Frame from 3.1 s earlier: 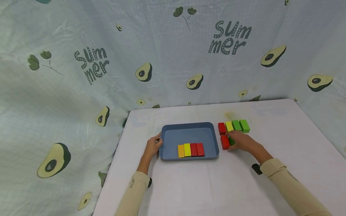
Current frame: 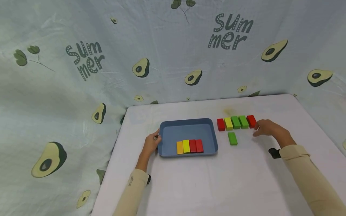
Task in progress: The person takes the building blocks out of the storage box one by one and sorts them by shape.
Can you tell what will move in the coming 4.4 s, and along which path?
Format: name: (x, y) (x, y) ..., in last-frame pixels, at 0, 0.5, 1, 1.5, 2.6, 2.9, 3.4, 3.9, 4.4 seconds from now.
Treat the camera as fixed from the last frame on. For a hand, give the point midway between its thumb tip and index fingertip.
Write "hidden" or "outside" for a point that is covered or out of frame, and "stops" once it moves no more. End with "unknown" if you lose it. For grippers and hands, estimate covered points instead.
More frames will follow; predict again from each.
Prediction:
flat green block: (232, 139) (232, 139) (228, 139) (225, 140) stops
flat red block: (200, 146) (200, 146) (200, 146) (200, 146) (200, 146) (200, 146) (200, 146) (202, 141) (218, 135)
right hand: (252, 133) (232, 138) (228, 140) (223, 140) (200, 143) (198, 147) (198, 147) (201, 142) (217, 136)

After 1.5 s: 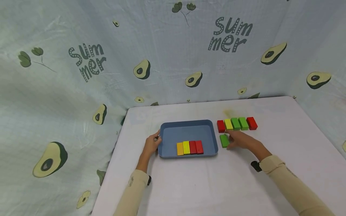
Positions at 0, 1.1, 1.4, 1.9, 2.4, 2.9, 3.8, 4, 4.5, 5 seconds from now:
flat red block: (199, 147) (199, 147) (199, 147) (200, 148) (202, 143) (218, 136) (233, 141) stops
right hand: (223, 141) (200, 144) (198, 149) (198, 149) (201, 144) (217, 137) (231, 143) (231, 142) (231, 142) (212, 139)

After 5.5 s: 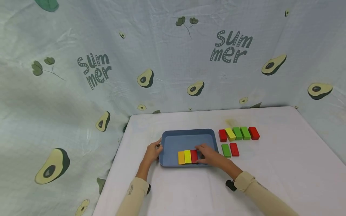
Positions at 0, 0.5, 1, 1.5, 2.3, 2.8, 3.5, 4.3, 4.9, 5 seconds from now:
dark red block: (194, 157) (195, 157) (195, 157) (197, 156) (202, 153) (203, 152) (210, 147) (232, 147) (242, 146) (243, 147)
right hand: (193, 156) (192, 157) (193, 157) (195, 156) (199, 154) (201, 153) (208, 149) (230, 146) (239, 147) (240, 148)

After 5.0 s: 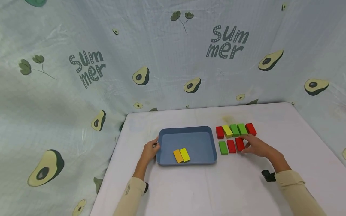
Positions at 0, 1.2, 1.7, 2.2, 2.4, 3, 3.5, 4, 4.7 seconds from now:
bright yellow block: (185, 155) (185, 155) (185, 155) (185, 155) (185, 155) (185, 155) (185, 155) (186, 155) (198, 147)
right hand: (237, 145) (236, 145) (220, 143) (196, 146) (190, 150) (183, 155) (183, 155) (184, 155) (196, 147)

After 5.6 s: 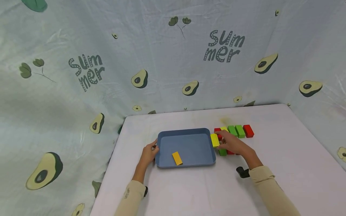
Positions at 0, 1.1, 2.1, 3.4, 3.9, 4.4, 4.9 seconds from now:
bright yellow block: (215, 140) (243, 142) (246, 147) stops
right hand: (213, 141) (241, 142) (244, 148) (190, 146) (179, 158) stops

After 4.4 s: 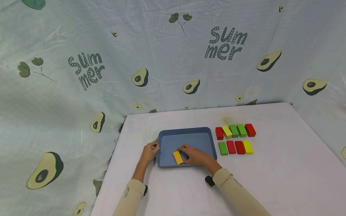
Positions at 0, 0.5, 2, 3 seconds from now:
orange block: (178, 157) (178, 157) (204, 144) (257, 142)
right hand: (177, 157) (177, 158) (203, 145) (255, 143)

